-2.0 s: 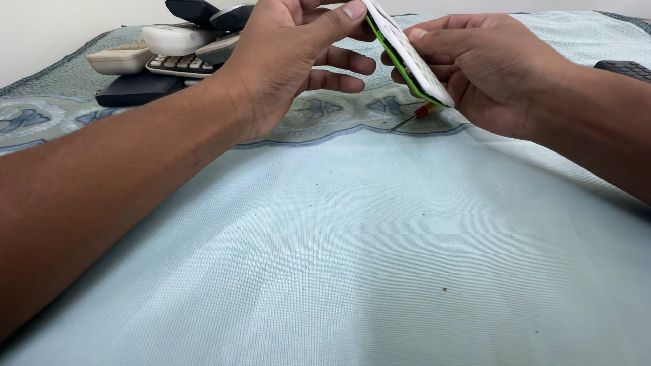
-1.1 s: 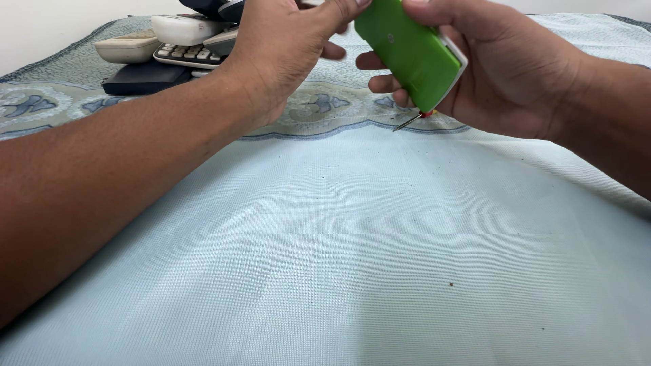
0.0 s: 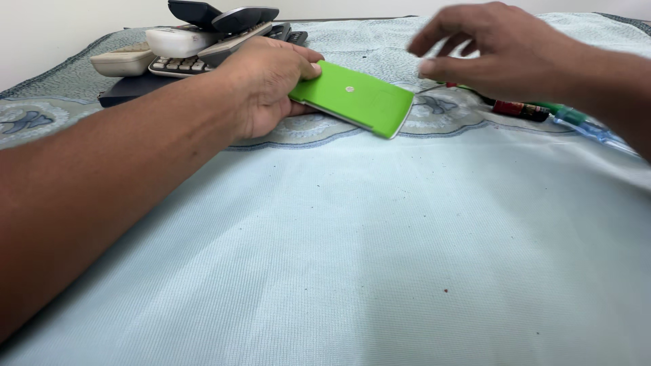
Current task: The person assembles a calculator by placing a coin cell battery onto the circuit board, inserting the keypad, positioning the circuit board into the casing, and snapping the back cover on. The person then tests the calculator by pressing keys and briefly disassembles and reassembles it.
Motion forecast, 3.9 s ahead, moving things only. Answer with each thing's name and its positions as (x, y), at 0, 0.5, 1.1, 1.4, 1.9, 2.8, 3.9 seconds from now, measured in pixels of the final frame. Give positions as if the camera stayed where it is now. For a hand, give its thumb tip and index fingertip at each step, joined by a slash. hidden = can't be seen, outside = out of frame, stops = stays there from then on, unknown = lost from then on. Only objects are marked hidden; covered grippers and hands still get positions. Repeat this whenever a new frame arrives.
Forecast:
white calculator body with circuit board: (351, 121) (344, 123) (361, 112) (362, 112) (364, 113) (366, 86) (371, 76)
green calculator back cover: (352, 97) (359, 101) (437, 25) (440, 25) (393, 83) hidden hidden
left hand: (319, 62)/(326, 62) (324, 64)/(322, 80) (323, 132)/(339, 75) (326, 133)/(336, 99) (323, 128)/(336, 100) (329, 81)/(331, 86) (336, 18)/(337, 39)
right hand: (425, 70)/(423, 50) (379, 128)/(370, 62) outside/(418, 9) outside/(416, 12) (395, 78)/(402, 52) (380, 81)/(371, 78) (405, 64)/(370, 75)

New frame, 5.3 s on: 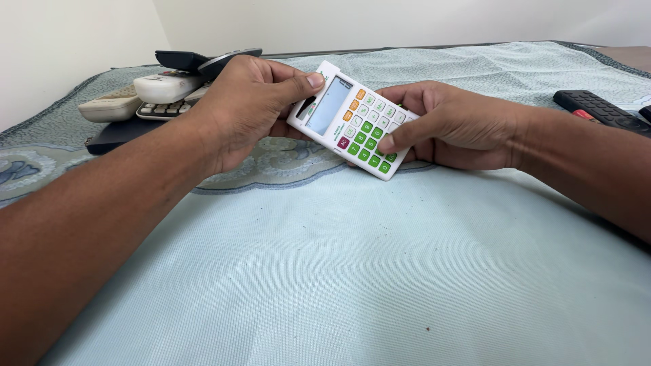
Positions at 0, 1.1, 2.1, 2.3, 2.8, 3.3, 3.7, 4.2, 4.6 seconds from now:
right hand: (380, 143)/(349, 115) (387, 138)/(352, 119) (379, 132)/(349, 118) (380, 127)/(350, 120) (368, 130)/(347, 121) (417, 127)/(357, 117) (404, 135)/(359, 112) (391, 148)/(352, 117) (391, 147)/(362, 122)

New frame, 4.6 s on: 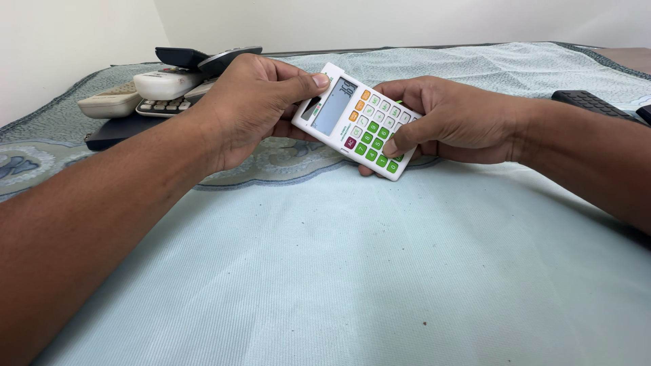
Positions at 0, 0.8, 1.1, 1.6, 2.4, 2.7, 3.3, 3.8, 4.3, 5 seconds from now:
left hand: (323, 75)/(330, 97) (322, 76)/(328, 96) (322, 79)/(329, 102) (324, 80)/(329, 101) (323, 82)/(326, 103) (319, 80)/(323, 98) (317, 78)/(323, 98) (312, 73)/(317, 92) (317, 76)/(319, 95) (328, 76)/(330, 99)
right hand: (391, 144)/(362, 120) (382, 143)/(349, 117) (415, 139)/(353, 109) (411, 131)/(359, 110) (411, 129)/(361, 117) (409, 122)/(364, 113) (402, 118)/(358, 114) (397, 136)/(343, 99) (370, 98)/(353, 119) (351, 150)/(354, 131)

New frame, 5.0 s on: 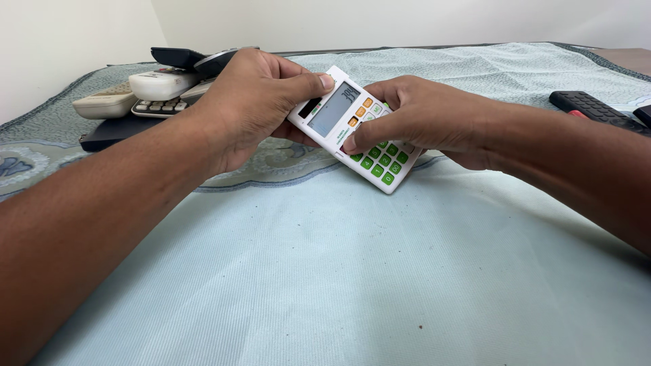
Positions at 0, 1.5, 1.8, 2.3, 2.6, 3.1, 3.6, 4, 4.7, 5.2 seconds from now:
white calculator body with circuit board: (354, 127) (328, 112) (337, 133) (342, 139) (340, 138) (339, 135) (337, 144) (338, 140) (335, 138) (329, 146)
green calculator back cover: hidden (375, 96) (375, 96) (375, 96) (375, 96) (375, 96) (375, 96) (391, 104) (374, 90) (340, 113)
left hand: (327, 77)/(329, 99) (294, 115)/(311, 105) (283, 136)/(312, 117) (299, 130)/(301, 135) (307, 147)/(299, 131) (307, 143)/(329, 126) (303, 152)/(322, 139) (307, 154)/(320, 140) (300, 135)/(302, 74) (298, 140)/(303, 66)
right hand: (350, 151)/(353, 132) (367, 126)/(343, 110) (355, 154)/(342, 126) (388, 125)/(371, 116) (382, 146)/(371, 124) (379, 122)/(366, 119) (397, 127)/(372, 130) (413, 107)/(408, 90) (382, 112)/(388, 75) (355, 143)/(352, 90)

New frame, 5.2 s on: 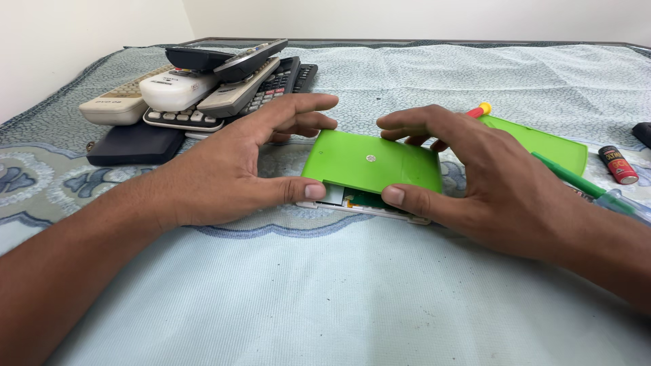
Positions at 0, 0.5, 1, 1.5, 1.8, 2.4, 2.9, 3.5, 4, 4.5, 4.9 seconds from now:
green calculator back cover: (373, 164) (363, 167) (366, 181) (368, 183) (367, 183) (367, 173) (363, 170) (362, 170) (360, 169) (364, 163) (366, 156)
left hand: (322, 200)/(331, 102) (310, 203)/(326, 97) (298, 214)/(328, 118) (304, 213)/(328, 126) (305, 214)/(326, 137) (312, 210)/(319, 149) (316, 202)/(324, 153) (312, 205)/(321, 149) (314, 197)/(321, 156) (316, 205)/(334, 144) (309, 190)/(296, 106)
right hand: (391, 202)/(389, 130) (413, 204)/(392, 126) (420, 222)/(387, 161) (421, 226)/(392, 182) (425, 225)/(396, 180) (419, 204)/(402, 141) (420, 200)/(404, 148) (420, 204)/(402, 148) (403, 204)/(401, 151) (411, 179)/(402, 133) (414, 182)/(408, 115)

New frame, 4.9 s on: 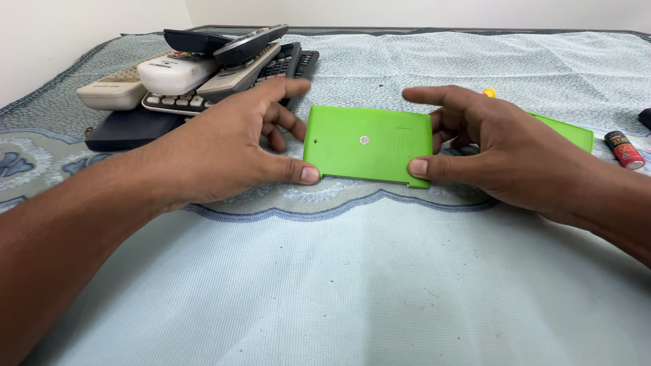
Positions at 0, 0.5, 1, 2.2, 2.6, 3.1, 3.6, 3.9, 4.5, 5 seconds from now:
white calculator body with circuit board: (364, 180) (369, 162) (375, 142) (373, 141) (375, 145) (389, 110) (375, 118) (368, 127) (367, 127) (387, 135)
green calculator back cover: (368, 145) (372, 122) (380, 101) (384, 100) (382, 113) (389, 91) (370, 86) (365, 98) (364, 100) (390, 109)
left hand: (310, 179)/(297, 94) (327, 156)/(323, 133) (341, 118)/(343, 79) (327, 101)/(340, 84) (322, 114)/(334, 106) (322, 108)/(331, 92) (312, 95)/(323, 90) (316, 101)/(320, 92) (311, 104)/(318, 94) (334, 113)/(343, 105)
right hand: (417, 172)/(411, 104) (420, 153)/(427, 73) (434, 124)/(428, 90) (437, 129)/(429, 80) (437, 129)/(430, 91) (477, 99)/(435, 119) (458, 103)/(426, 125) (491, 94)/(483, 91) (490, 130)/(505, 126) (469, 83)/(460, 77)

